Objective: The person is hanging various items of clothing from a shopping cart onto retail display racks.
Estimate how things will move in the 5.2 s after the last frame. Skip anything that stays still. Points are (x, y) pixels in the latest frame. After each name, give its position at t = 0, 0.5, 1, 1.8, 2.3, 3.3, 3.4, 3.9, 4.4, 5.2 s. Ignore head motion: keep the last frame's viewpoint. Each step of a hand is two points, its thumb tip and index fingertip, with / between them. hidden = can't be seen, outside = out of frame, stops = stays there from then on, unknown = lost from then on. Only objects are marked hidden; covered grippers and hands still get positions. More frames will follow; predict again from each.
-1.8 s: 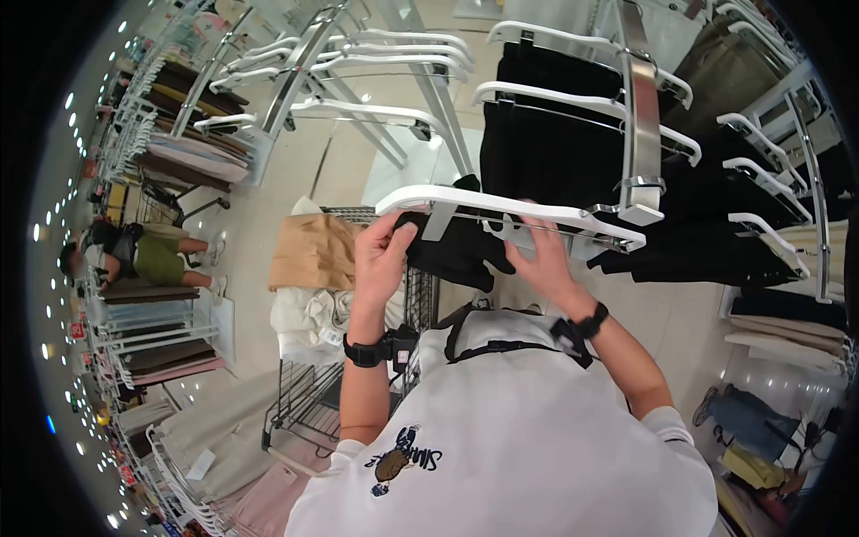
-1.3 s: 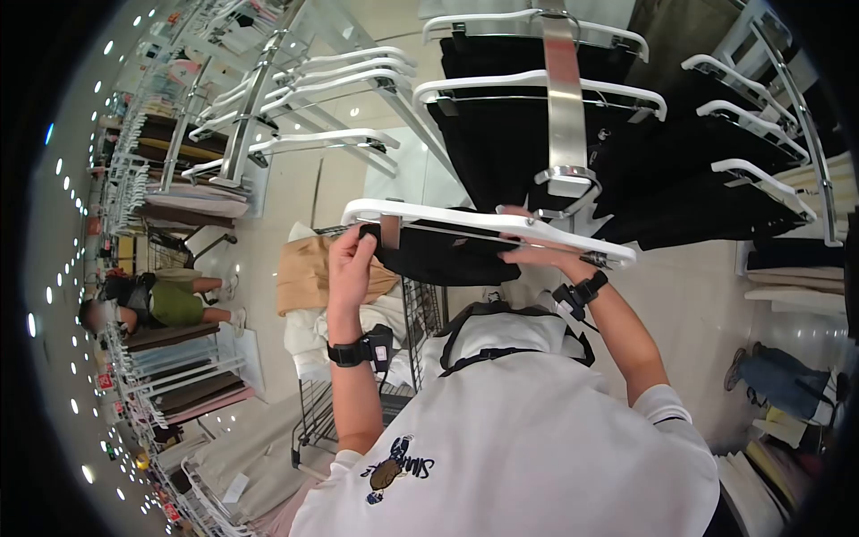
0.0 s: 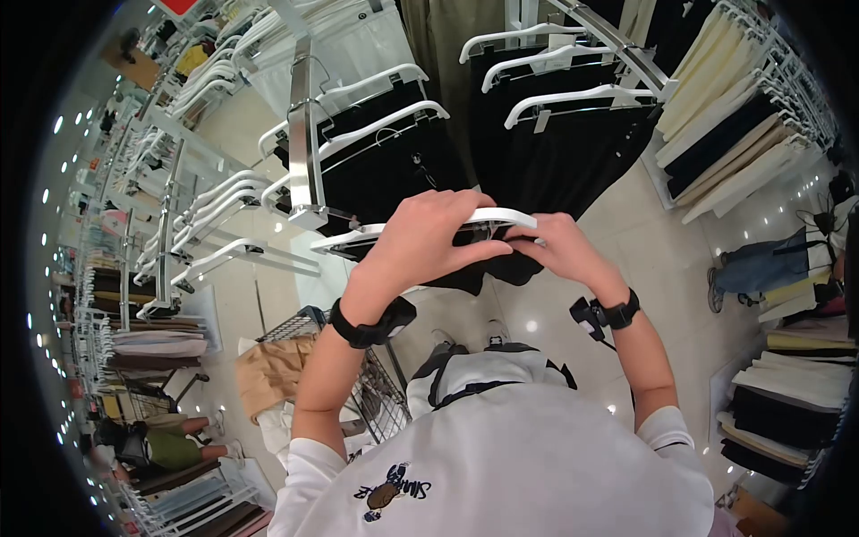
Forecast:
black shorts: (463, 268) (457, 271) (455, 280) (454, 290) (451, 288) (446, 283) (446, 283) (442, 281) (348, 294) (335, 282)
white clip hanger: (403, 228) (383, 226) (375, 234) (371, 232) (369, 234) stops
left hand: (496, 242)/(487, 201) (478, 222)/(469, 200) (478, 223)/(458, 211) (475, 221)/(458, 211) (472, 225)/(458, 215) (472, 224)/(461, 212) (471, 225)/(459, 213) (459, 247)/(452, 216) (294, 288)/(278, 277) (309, 287)/(299, 274)
right hand: (514, 244)/(510, 233) (496, 240)/(487, 229) (491, 249)/(486, 240) (494, 264)/(483, 252) (488, 259)/(484, 250) (482, 234)/(497, 213) (479, 229)/(496, 202) (486, 229)/(487, 205) (392, 316)/(386, 308) (381, 278)/(375, 274)

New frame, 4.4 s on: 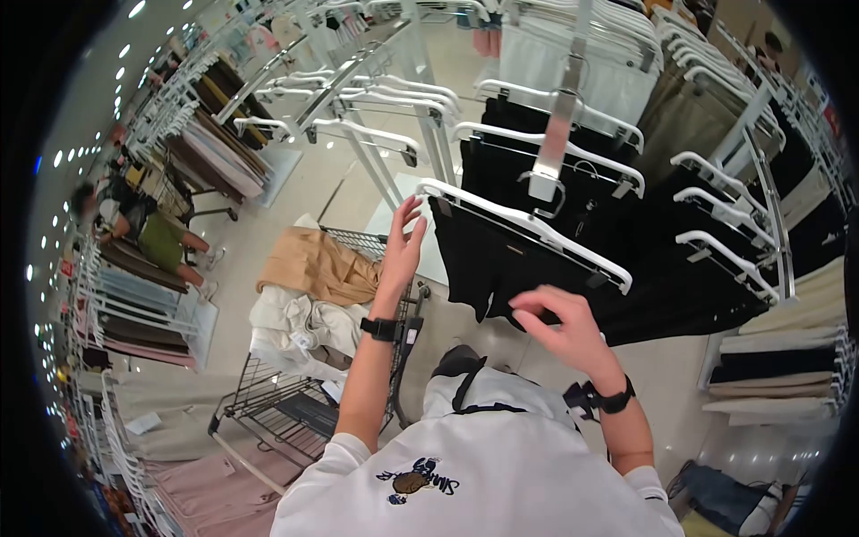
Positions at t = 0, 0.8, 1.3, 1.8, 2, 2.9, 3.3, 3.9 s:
black shorts: (499, 266) (490, 253) (485, 239) (581, 294) (582, 292) (571, 295) (568, 298) (560, 301)
white clip hanger: (534, 226) (534, 226) (525, 237) (533, 232) (535, 229) (552, 230) (553, 230) (544, 225)
left hand: (426, 217)/(416, 197) (433, 227)/(432, 209) (586, 274)/(603, 261) (606, 275)/(608, 256) (603, 273)/(604, 255) (614, 273)/(615, 257) stops
right hand: (522, 312)/(521, 301) (529, 274)/(530, 268) (618, 297)/(628, 280) (605, 289)/(607, 284) stops

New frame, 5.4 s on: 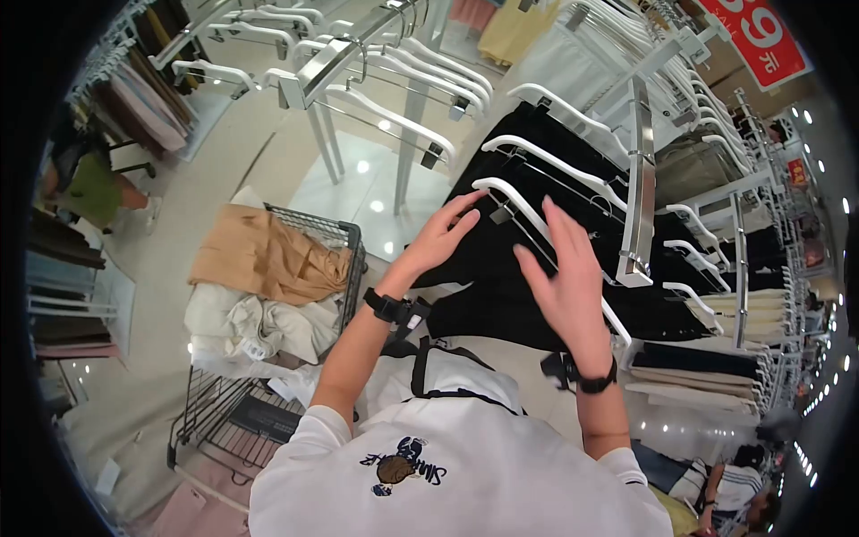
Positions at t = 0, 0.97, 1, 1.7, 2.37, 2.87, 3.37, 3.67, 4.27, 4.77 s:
white clip hanger: (553, 242) (545, 267) (544, 269) (558, 254) (491, 235) stops
tan pants: (271, 258) (271, 258) (271, 258) (271, 258) (271, 258) (271, 258) (271, 258) (271, 258) (197, 221) (186, 209)
wire shopping cart: (266, 349) (266, 349) (266, 349) (266, 349) (242, 371) (230, 357) (220, 344) (215, 337) (208, 331) (188, 319)
left hand: (475, 210)/(481, 191) (452, 222)/(456, 191) (447, 223)/(450, 189) (561, 261)/(568, 249) (318, 382)/(295, 364) unknown
right hand: (526, 242)/(543, 205) (547, 323)/(558, 311) (564, 330)/(578, 319) (609, 284)/(616, 266) (601, 487)/(583, 498) unknown

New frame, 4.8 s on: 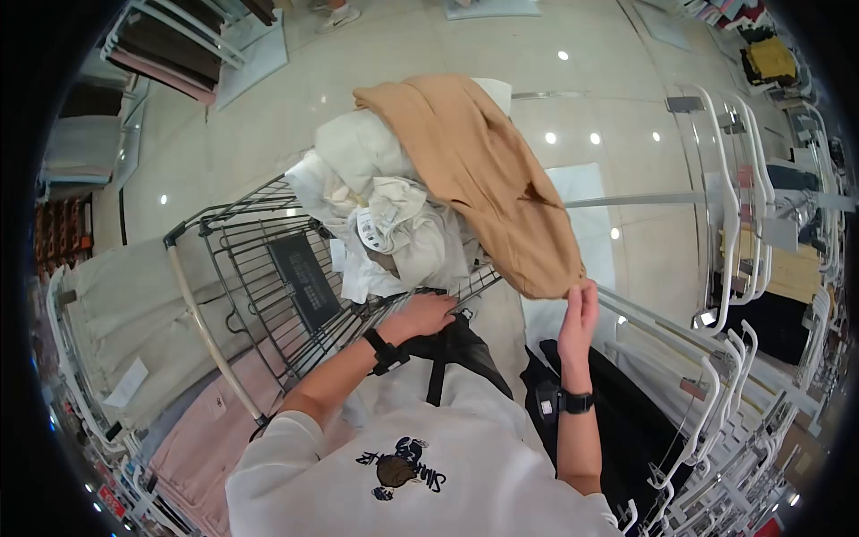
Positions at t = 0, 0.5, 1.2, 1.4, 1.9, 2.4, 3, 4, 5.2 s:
tan pants: (483, 175) (551, 334) (574, 502) (573, 500) (556, 479) (542, 476) (568, 463) (488, 459) (594, 483)
left hand: (452, 320)/(454, 299) (480, 324)/(494, 294) (551, 476)/(568, 466) (558, 504)/(573, 472) (569, 483)/(598, 450) (541, 490)/(565, 477) (593, 433)/(597, 411) (446, 468)/(465, 457) (594, 452)/(605, 455)
right hand: (568, 283)/(562, 280) (597, 465)/(622, 446) outside outside (542, 511)/(569, 500) (539, 507)/(554, 495) (588, 495)/(590, 490) (490, 519)/(501, 502) (606, 522)/(612, 518)

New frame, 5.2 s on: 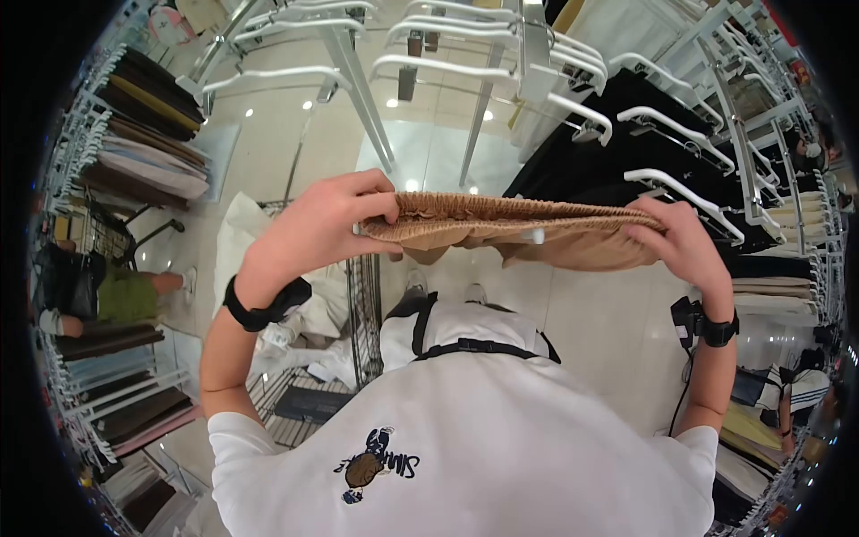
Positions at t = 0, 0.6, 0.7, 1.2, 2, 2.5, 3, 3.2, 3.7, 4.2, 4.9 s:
tan pants: (517, 231) (479, 188) (478, 185) (450, 154) (480, 133) (465, 144) (391, 160) (372, 167) (371, 167) (371, 153) (378, 152)
white clip hanger: (503, 75) (503, 75) (503, 75) (503, 75) (503, 75) (503, 75) (503, 75) (499, 74) (468, 87) (440, 79) (421, 69)
left hand: (382, 230)/(382, 217) (386, 140)/(385, 130) (389, 142)/(390, 131) (358, 112)/(360, 104) (377, 103)/(377, 97) (373, 96)/(376, 90) (375, 124)/(374, 118) (359, 129)/(359, 122) (345, 134)/(350, 128) (340, 116)/(345, 105) (338, 104)/(340, 98)
right hand: (629, 227)/(632, 215) (597, 193)/(610, 191) (591, 189)/(601, 186) (573, 155)/(572, 147) (607, 143)/(610, 135) (584, 171)/(589, 164) (407, 81)/(408, 44) (402, 53)/(418, 28) (377, 90)/(399, 80) (356, 80)/(374, 71) (356, 65)/(365, 45)

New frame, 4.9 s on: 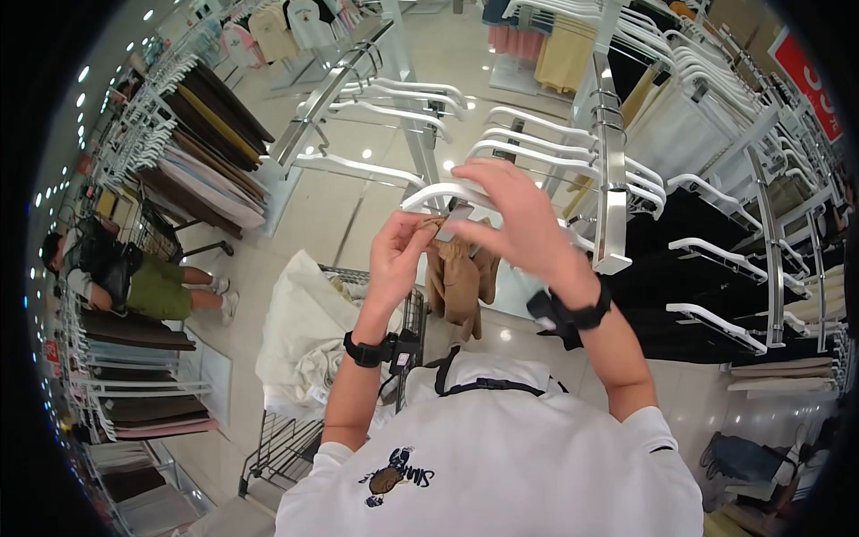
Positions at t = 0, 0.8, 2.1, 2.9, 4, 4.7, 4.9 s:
tan pants: (460, 279) (470, 278) (644, 361) (607, 353) (581, 316) (538, 310) (547, 310)
white clip hanger: (510, 212) (503, 239) (625, 281) (589, 287) (578, 271) (553, 270) (562, 270)
left hand: (427, 225)/(429, 218) (421, 219)/(423, 210) (696, 340)/(714, 309) (666, 333)/(658, 314) (546, 316)/(549, 309) (459, 241)/(468, 216) (470, 237)/(484, 227)
right hand: (458, 213)/(466, 189) (522, 305)/(524, 294) (659, 374)/(661, 365) (653, 344)/(653, 334) (656, 333)/(662, 327) (632, 318)/(636, 302) (637, 310)/(636, 297)

